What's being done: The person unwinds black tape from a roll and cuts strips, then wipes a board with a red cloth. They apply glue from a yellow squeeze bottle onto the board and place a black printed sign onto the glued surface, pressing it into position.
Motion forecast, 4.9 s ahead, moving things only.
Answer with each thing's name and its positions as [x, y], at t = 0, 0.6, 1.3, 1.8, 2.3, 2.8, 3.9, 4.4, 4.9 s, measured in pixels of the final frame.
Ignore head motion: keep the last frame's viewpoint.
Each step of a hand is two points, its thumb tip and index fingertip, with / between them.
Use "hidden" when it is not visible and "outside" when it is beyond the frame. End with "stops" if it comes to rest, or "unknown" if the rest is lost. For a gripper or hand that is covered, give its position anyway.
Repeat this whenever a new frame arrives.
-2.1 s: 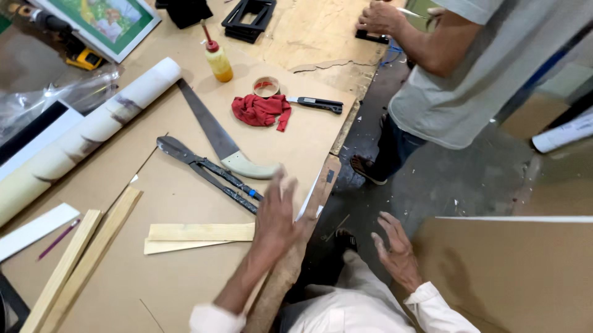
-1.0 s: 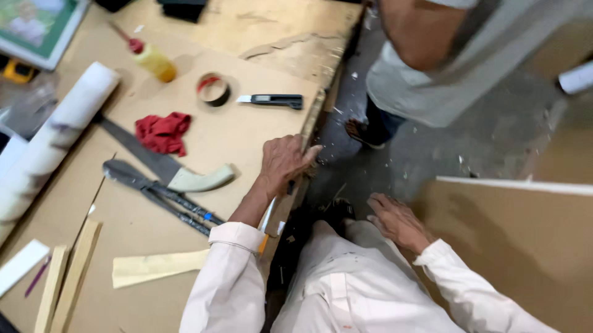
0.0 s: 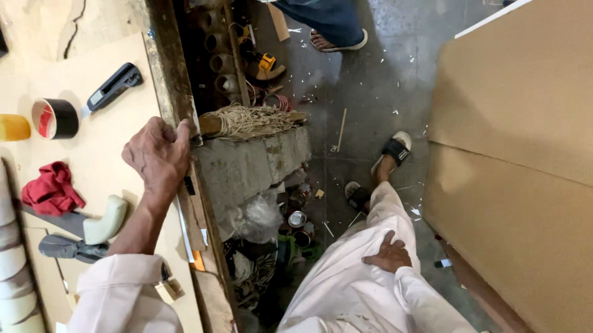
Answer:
black tape roll: hidden hidden hidden hidden [268, 223] outside outside outside outside
left hand: [188, 118]/[170, 136] [185, 122]/[177, 130] [218, 117]/[215, 124] [197, 114]/[197, 117] [280, 276]/[265, 267] outside outside outside outside
right hand: [352, 259]/[394, 221] [281, 114]/[277, 82] [197, 92]/[185, 78] [226, 71]/[217, 46] [295, 243]/[272, 228] outside outside outside outside

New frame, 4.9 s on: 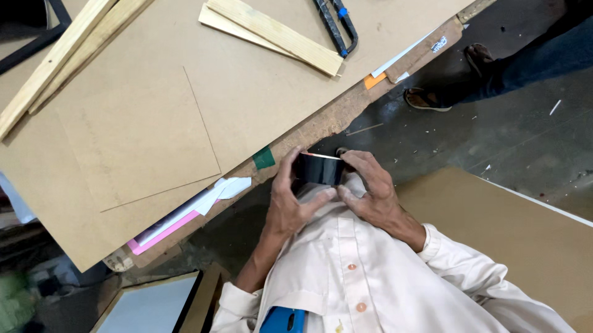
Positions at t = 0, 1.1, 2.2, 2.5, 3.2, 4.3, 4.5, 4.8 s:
black tape roll: [320, 168] [320, 184] [313, 180] [320, 182] [315, 183] [323, 190] [323, 187] [318, 185]
left hand: [329, 192]/[298, 149] [314, 187]/[305, 165] [319, 186]/[299, 162] [311, 184]/[302, 165] [326, 201]/[301, 161] [310, 191]/[307, 172] [312, 188]/[312, 165] [326, 194]/[305, 167]
right hand: [341, 188]/[344, 155] [342, 201]/[337, 168] [331, 204]/[327, 169] [338, 205]/[332, 171] [335, 206]/[336, 172] [341, 209]/[339, 175] [339, 207]/[337, 172] [337, 205]/[330, 174]

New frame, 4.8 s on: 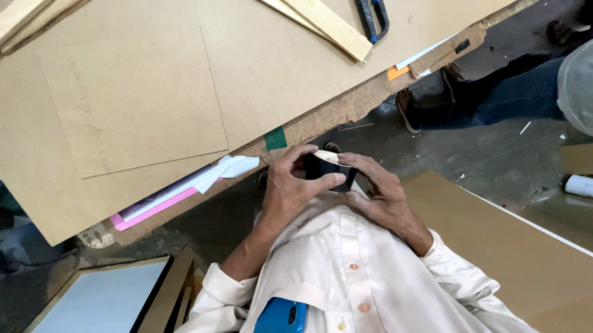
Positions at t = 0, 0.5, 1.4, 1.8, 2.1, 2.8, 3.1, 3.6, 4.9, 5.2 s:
black tape roll: [331, 171] [344, 177] [359, 170] [371, 146] [366, 151] [366, 156] [365, 156] [363, 155] [354, 163] [352, 162]
left hand: [340, 181]/[317, 151] [332, 176]/[327, 157] [337, 192]/[351, 169] [363, 176]/[360, 150] [367, 183]/[347, 140] [364, 188]/[342, 147] [364, 188]/[334, 144] [359, 188]/[330, 146] [318, 169]/[327, 164] [319, 164]/[318, 166]
right hand: [347, 194]/[346, 160] [362, 195]/[361, 161] [369, 187]/[373, 147] [358, 189]/[359, 166] [361, 186]/[359, 170] [361, 185]/[363, 170] [362, 185]/[363, 171] [359, 186]/[362, 169] [354, 191]/[356, 176] [349, 190]/[353, 176]

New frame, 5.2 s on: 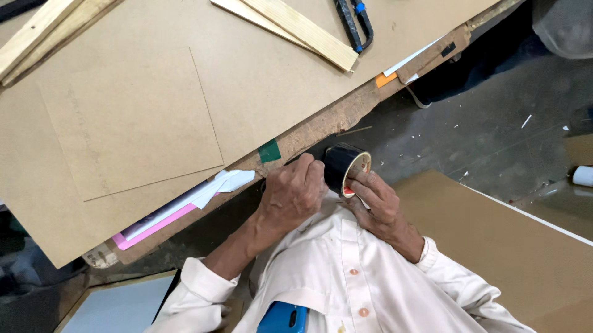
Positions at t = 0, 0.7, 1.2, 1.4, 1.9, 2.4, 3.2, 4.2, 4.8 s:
left hand: [313, 175]/[312, 176] [324, 171]/[328, 161] [319, 179]/[320, 176] [316, 178]/[309, 178] [329, 177]/[331, 167] [321, 189]/[319, 189] [337, 194]/[321, 164] [322, 185]/[325, 175] [317, 186]/[315, 181]

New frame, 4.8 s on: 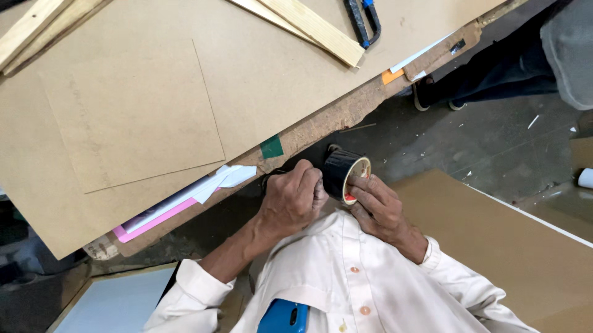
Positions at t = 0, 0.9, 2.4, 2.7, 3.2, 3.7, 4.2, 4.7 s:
black tape roll: [347, 176] [345, 174] [349, 187] [348, 184] [358, 172] [371, 151] [426, 99] [428, 112]
left hand: [317, 185]/[316, 180] [316, 179]/[318, 175] [320, 200]/[321, 199] [319, 199]/[319, 196] [340, 183]/[338, 161] [350, 156]/[347, 150] [350, 66]/[359, 32] [323, 56]/[313, 55]
right hand: [348, 202]/[351, 189] [348, 200]/[350, 186] [353, 213]/[355, 200] [351, 213]/[353, 197] [356, 201]/[361, 188] [360, 178]/[379, 160] [413, 126]/[430, 109] [412, 137]/[433, 122]

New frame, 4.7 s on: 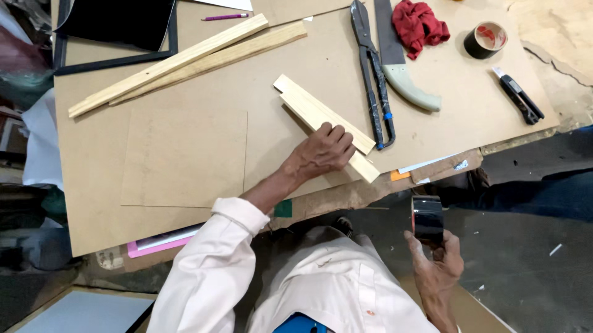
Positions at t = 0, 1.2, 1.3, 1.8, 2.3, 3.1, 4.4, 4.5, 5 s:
black tape roll: [427, 218] [423, 248] [427, 252] [405, 244] [380, 230] [372, 226] [353, 228] stops
short pale wooden strip: [329, 135] [287, 168] [287, 169] [307, 169] stops
left hand: [344, 151]/[336, 149] [307, 151]/[327, 139] [287, 161]/[311, 151] [298, 169]/[316, 164] [371, 250]/[366, 205] [350, 221]/[347, 215] [343, 214]/[339, 213] [341, 214]/[339, 212] [337, 211]/[337, 208]
right hand: [410, 237]/[431, 229] [400, 266]/[424, 262] [403, 271]/[429, 269] [387, 264]/[410, 254] [370, 255]/[392, 236] [365, 253]/[386, 231] [349, 254]/[367, 222] [350, 254]/[365, 224] [347, 251]/[362, 221]

